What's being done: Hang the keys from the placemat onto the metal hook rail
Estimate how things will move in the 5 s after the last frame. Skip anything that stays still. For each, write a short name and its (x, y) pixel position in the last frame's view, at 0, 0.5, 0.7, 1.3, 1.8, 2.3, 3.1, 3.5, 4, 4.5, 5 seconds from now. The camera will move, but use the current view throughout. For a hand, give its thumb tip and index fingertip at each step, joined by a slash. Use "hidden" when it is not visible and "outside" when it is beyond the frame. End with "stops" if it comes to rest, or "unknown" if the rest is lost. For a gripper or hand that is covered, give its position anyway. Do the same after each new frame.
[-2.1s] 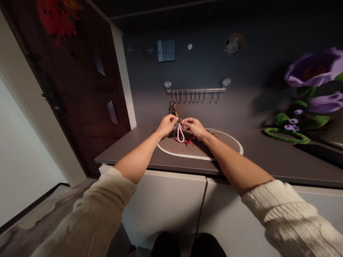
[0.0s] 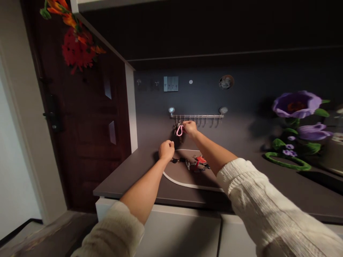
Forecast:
black-headed key on ring: (175, 161) (175, 161) (175, 161) (175, 161) (175, 161) (175, 160) (175, 159) (177, 157) (182, 153) (184, 153) (188, 152)
left hand: (173, 142)/(174, 147) (172, 142)/(174, 147) (172, 142)/(174, 146) (173, 142)/(174, 146) (176, 148)/(177, 148) (179, 160)/(179, 158) (177, 157)/(177, 158) (180, 153)/(179, 154) (182, 148)/(180, 149) (184, 148)/(182, 149) (185, 149)/(183, 149)
right hand: (183, 124)/(183, 124) (182, 127)/(183, 127) (182, 127)/(183, 128) (184, 129)/(184, 129) (188, 140)/(187, 139) (188, 155)/(185, 154) (187, 156)/(184, 155) (187, 156)/(184, 155) (184, 150)/(183, 151) (185, 149)/(186, 150) (188, 147)/(189, 148)

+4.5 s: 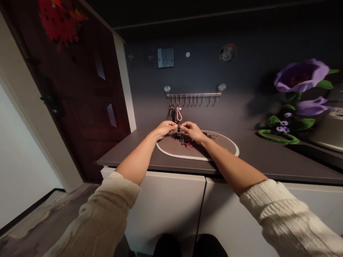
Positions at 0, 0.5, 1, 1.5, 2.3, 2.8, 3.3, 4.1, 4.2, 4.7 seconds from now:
black-headed key on ring: (178, 130) (182, 129) (185, 120) (184, 108) (183, 108) stops
left hand: (179, 126)/(177, 127) (180, 127)/(178, 127) (177, 128)/(177, 129) (177, 129)/(177, 130) (176, 129)/(176, 130) (176, 129)/(176, 130) (175, 129)/(176, 130) (177, 134)/(180, 134) (178, 134)/(180, 136) (178, 131)/(178, 132)
right hand: (180, 127)/(181, 128) (183, 125)/(184, 126) (185, 116)/(187, 118) (186, 104)/(186, 106) (184, 103)/(183, 104) (184, 107)/(183, 106) (187, 114)/(186, 114) (186, 134)/(183, 133) stops

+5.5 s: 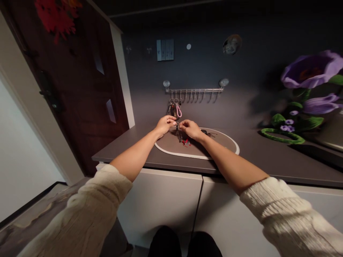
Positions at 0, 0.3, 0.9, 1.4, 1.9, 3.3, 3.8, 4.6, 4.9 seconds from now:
black-headed key on ring: (177, 127) (177, 126) (181, 125) (186, 112) (188, 101) (185, 105) stops
left hand: (176, 123)/(176, 119) (177, 122)/(175, 119) (181, 120)/(179, 117) (179, 119)/(180, 121) (179, 123)/(179, 126) (176, 123)/(177, 124) (179, 130)/(180, 129) (179, 134)/(179, 134) (180, 128)/(179, 129)
right hand: (180, 127)/(179, 126) (179, 124)/(179, 125) (182, 120)/(183, 122) (186, 108)/(188, 110) (189, 96)/(189, 96) (189, 105)/(190, 103) (187, 125)/(186, 124) (185, 134)/(182, 134) (185, 133)/(182, 133)

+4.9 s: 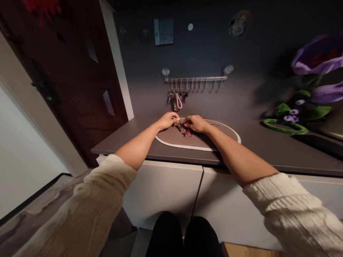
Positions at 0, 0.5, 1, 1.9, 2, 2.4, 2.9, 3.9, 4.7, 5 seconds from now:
silver key on ring: (180, 124) (181, 119) (182, 118) (190, 110) (190, 109) (194, 100) (193, 98) stops
left hand: (181, 120)/(180, 121) (181, 114)/(180, 115) (183, 115)/(181, 116) (185, 117)/(182, 120) (185, 118)/(182, 121) (186, 121)/(183, 123) (185, 121)/(184, 123) (185, 121)/(183, 123) (183, 118)/(182, 119) (186, 118)/(185, 117)
right hand: (186, 125)/(183, 124) (184, 117)/(183, 118) (183, 115)/(185, 117) (190, 109)/(191, 111) (191, 107)/(192, 110) (196, 95)/(197, 97) unknown

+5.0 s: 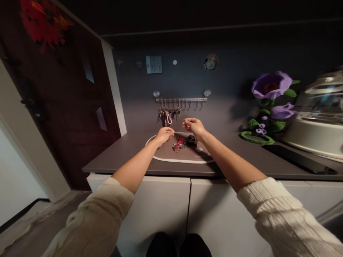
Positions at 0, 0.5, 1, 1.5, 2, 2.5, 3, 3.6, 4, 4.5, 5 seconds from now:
keys with red strap: (177, 145) (177, 145) (178, 146) (175, 141) (177, 140) (176, 139) (182, 138) (191, 132) (196, 125) (193, 126) (192, 118)
left hand: (174, 133)/(174, 132) (181, 138)/(178, 140) (178, 143)/(178, 144) (177, 134)/(175, 135) (178, 131)/(177, 131) (176, 128)/(176, 128) (179, 131)/(178, 131) (181, 133)/(179, 134) (180, 133)/(178, 134) (180, 135)/(180, 137) (180, 136)/(180, 138)
right hand: (185, 122)/(185, 121) (186, 137)/(185, 138) (184, 138)/(182, 138) (183, 137)/(181, 137) (179, 135)/(177, 135) (178, 135)/(178, 136) (183, 129)/(182, 129) (192, 122)/(191, 121) (195, 120)/(193, 117) (191, 125)/(192, 123) (189, 113)/(190, 114)

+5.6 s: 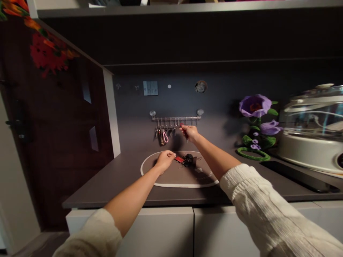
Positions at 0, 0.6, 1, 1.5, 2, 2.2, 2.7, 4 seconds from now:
right hand: (181, 127)/(181, 127) (178, 125)/(177, 125) (179, 127)/(178, 127) (180, 129)/(179, 129) (178, 132)/(178, 133) (178, 133)/(178, 133) (178, 137)/(178, 135) (186, 145)/(185, 142)

